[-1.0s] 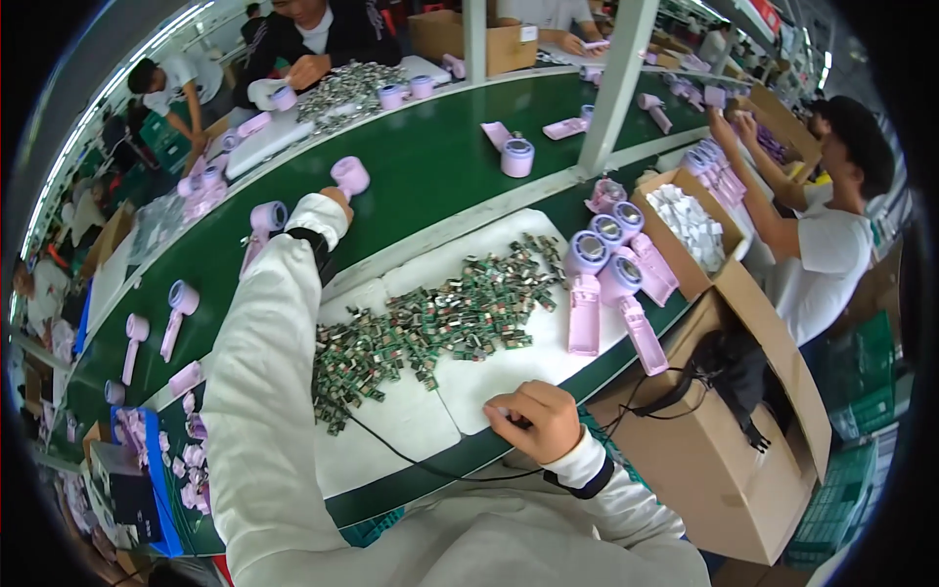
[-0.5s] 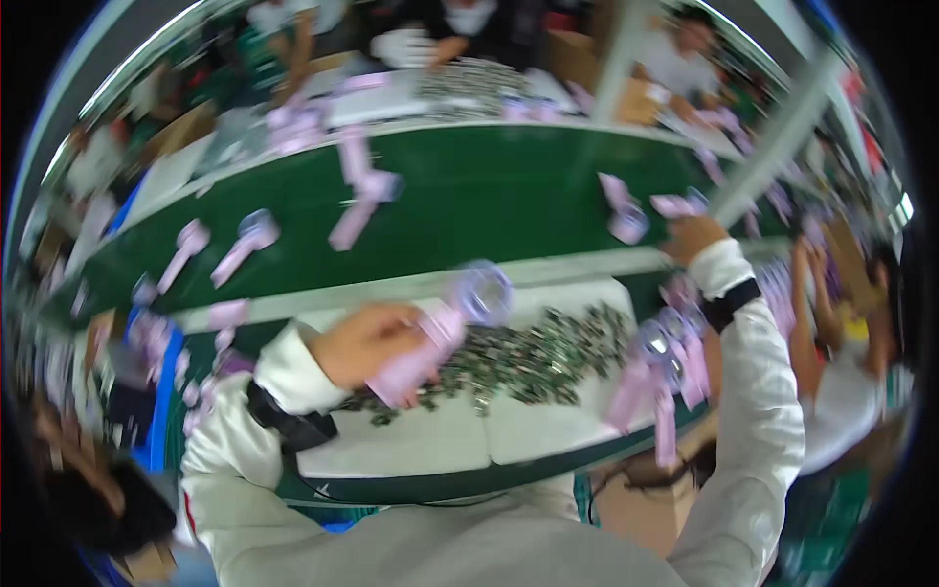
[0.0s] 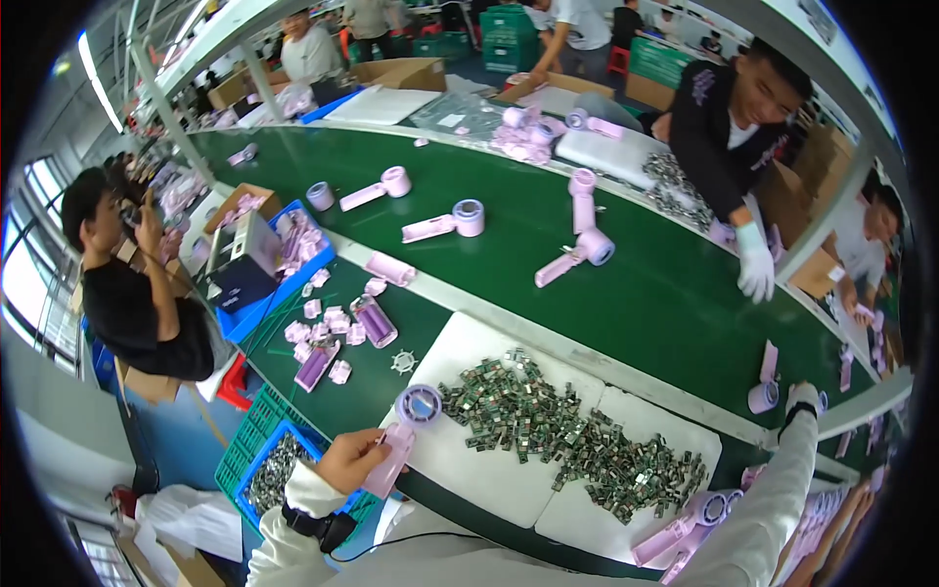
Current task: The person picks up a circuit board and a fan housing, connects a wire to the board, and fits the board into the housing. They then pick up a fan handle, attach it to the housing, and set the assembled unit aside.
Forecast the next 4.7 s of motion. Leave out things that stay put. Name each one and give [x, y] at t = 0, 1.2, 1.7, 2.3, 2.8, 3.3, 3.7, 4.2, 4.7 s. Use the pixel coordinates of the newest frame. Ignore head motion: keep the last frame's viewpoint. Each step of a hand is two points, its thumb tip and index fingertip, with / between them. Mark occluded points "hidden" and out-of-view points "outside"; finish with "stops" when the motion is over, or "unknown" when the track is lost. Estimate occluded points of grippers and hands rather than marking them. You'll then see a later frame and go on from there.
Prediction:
pink fan housing with lavender round head: [403, 433] [405, 393] [393, 383] [527, 515] [521, 514] [514, 514] [524, 520] [515, 518] [514, 519]
pink fan housing with lavender round head: [817, 401] [854, 339] [693, 501] [593, 546] stops
small green circuit board: hidden hidden hidden hidden hidden hidden hidden [479, 431] [478, 500]
left hand: [389, 450]/[400, 442] [395, 417]/[387, 415] [378, 396]/[380, 387] [495, 517]/[501, 513] [481, 505]/[488, 500] [473, 504]/[477, 498] [477, 506]/[487, 498] [470, 441]/[473, 430] [467, 499]/[484, 485]
right hand: [792, 391]/[798, 389] [815, 372]/[834, 344] [701, 578]/[706, 542] [553, 575]/[569, 553] [496, 518]/[504, 501] [492, 516]/[497, 506] [493, 520]/[501, 515] stops

